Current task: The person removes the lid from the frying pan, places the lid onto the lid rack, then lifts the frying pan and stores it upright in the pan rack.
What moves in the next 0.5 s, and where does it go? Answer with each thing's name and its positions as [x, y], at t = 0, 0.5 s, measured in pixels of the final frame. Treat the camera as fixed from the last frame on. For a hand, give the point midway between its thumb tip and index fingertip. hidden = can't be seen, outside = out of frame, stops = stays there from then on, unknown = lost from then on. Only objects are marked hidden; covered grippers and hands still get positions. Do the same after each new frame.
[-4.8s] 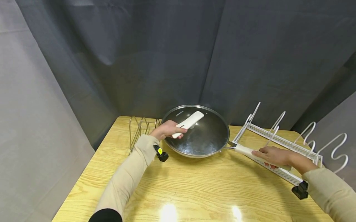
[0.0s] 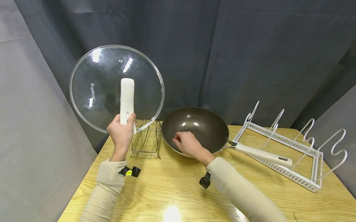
right hand: [179, 140] [166, 130]

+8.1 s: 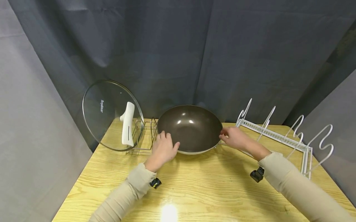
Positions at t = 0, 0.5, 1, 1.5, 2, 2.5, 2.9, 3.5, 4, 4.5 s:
left hand: [178, 138] [180, 141] [180, 137] [178, 134] [177, 131] [177, 130] [176, 128] [181, 132] [180, 131] [180, 129]
right hand: [224, 135] [241, 143] [245, 149] [244, 153] [243, 156] [241, 160] [240, 161] [237, 162] [233, 164] [230, 166]

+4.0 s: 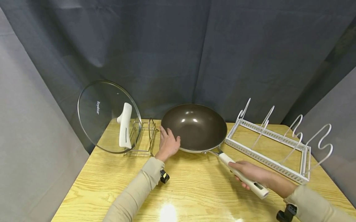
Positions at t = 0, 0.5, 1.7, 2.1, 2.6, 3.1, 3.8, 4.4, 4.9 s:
white frying pan with dark interior: [194, 128] [195, 128] [196, 128] [196, 128] [196, 128] [197, 128] [196, 128] [197, 128] [194, 119]
left hand: [179, 131] [178, 129] [196, 142] [213, 162] [225, 165] [230, 161] [229, 157] [227, 159] [224, 155]
right hand: [233, 165] [229, 167] [229, 177] [230, 179] [229, 182] [226, 180] [225, 185] [226, 190] [223, 189]

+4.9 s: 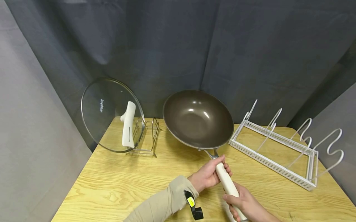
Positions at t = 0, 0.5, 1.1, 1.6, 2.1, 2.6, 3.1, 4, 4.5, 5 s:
white frying pan with dark interior: [199, 120] [197, 111] [200, 101] [202, 96] [209, 93] [219, 88] [240, 84] [280, 82] [286, 89] [285, 98]
left hand: [229, 157] [225, 153] [227, 151] [227, 152] [229, 154] [234, 153] [240, 152] [255, 159] [261, 163] [262, 165]
right hand: [227, 193] [227, 192] [223, 189] [217, 185] [216, 185] [219, 182] [219, 181] [228, 182] [233, 184] [235, 186]

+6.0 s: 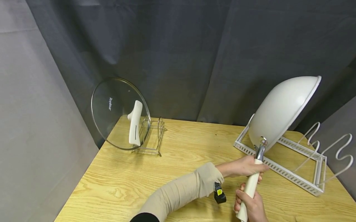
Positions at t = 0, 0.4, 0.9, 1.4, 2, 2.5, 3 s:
white frying pan with dark interior: [281, 112] [278, 116] [275, 117] stops
left hand: [267, 169] [268, 170] [269, 168] [268, 167] [266, 165] [265, 166] [251, 159]
right hand: [241, 188] [243, 188] [245, 186] [245, 184] [244, 185] [243, 187] [250, 182]

